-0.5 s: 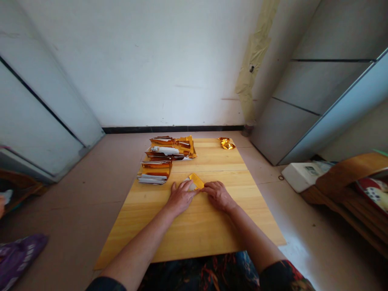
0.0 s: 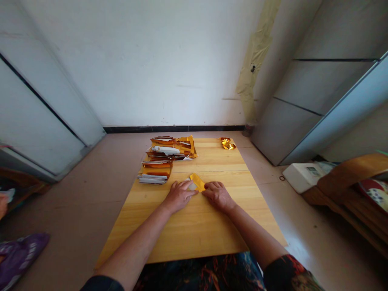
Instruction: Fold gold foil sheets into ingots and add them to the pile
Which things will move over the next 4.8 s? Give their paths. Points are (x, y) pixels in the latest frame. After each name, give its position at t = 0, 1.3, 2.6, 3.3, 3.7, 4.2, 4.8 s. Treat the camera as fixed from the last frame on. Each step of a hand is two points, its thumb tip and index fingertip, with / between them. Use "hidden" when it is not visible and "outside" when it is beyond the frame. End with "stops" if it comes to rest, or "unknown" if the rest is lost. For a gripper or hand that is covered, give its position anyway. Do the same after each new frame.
right hand: (206, 195)/(202, 194) (205, 197)/(200, 194) (198, 196)/(199, 196) (199, 191)/(200, 194) (201, 190)/(201, 192) (200, 187)/(201, 189) (200, 186)/(201, 188)

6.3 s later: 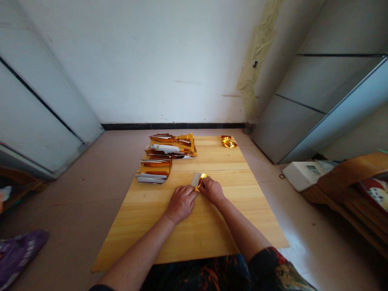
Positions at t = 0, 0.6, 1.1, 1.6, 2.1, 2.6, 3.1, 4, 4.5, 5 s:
left hand: (192, 199)/(201, 193) (192, 199)/(201, 191) (192, 199)/(200, 191) (192, 199)/(200, 191) (192, 196)/(199, 192) (191, 198)/(199, 195) (191, 198)/(199, 195) (194, 189)/(197, 190) (190, 188)/(190, 187) (188, 189)/(191, 188)
right hand: (201, 185)/(201, 186) (202, 184)/(202, 185) (203, 190)/(204, 188) (209, 186)/(205, 185) (206, 188)/(204, 186) (206, 187)/(204, 187) (202, 190)/(203, 187) (200, 185)/(201, 183) (200, 194)/(199, 193) (200, 191)/(200, 191)

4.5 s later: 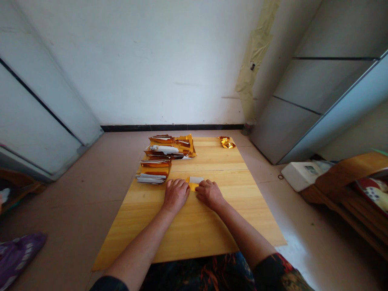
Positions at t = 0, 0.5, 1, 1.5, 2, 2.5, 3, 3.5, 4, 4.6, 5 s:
right hand: (199, 194)/(198, 194) (199, 191)/(199, 192) (199, 190)/(200, 191) (201, 189)/(200, 188) (202, 189)/(201, 189) (201, 187)/(201, 188) (201, 184)/(202, 186) (200, 188)/(200, 188) stops

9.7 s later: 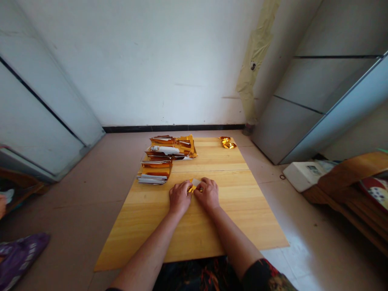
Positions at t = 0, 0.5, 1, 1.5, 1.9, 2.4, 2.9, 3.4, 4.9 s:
left hand: (188, 193)/(192, 186) (188, 193)/(191, 182) (188, 192)/(190, 183) (190, 191)/(195, 190) (189, 189)/(195, 188) (188, 198)/(193, 195) stops

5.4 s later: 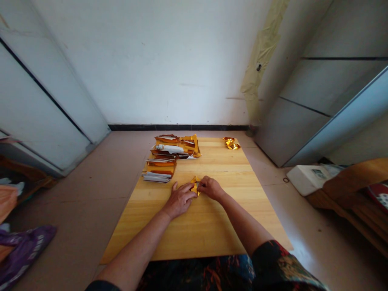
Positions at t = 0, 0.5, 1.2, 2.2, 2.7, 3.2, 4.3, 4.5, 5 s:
left hand: (189, 199)/(196, 198) (188, 199)/(197, 198) (187, 201)/(197, 194) (189, 201)/(198, 196) (189, 201)/(198, 196) (193, 202)/(199, 196) (192, 202)/(199, 196) (193, 203)/(200, 197) (199, 200)/(202, 196)
right hand: (198, 189)/(199, 190) (199, 189)/(200, 190) (199, 189)/(200, 189) (204, 189)/(204, 188) (205, 188)/(204, 186) (205, 186)/(197, 179) (207, 187)/(203, 175) (208, 186)/(202, 176) (205, 190)/(197, 185)

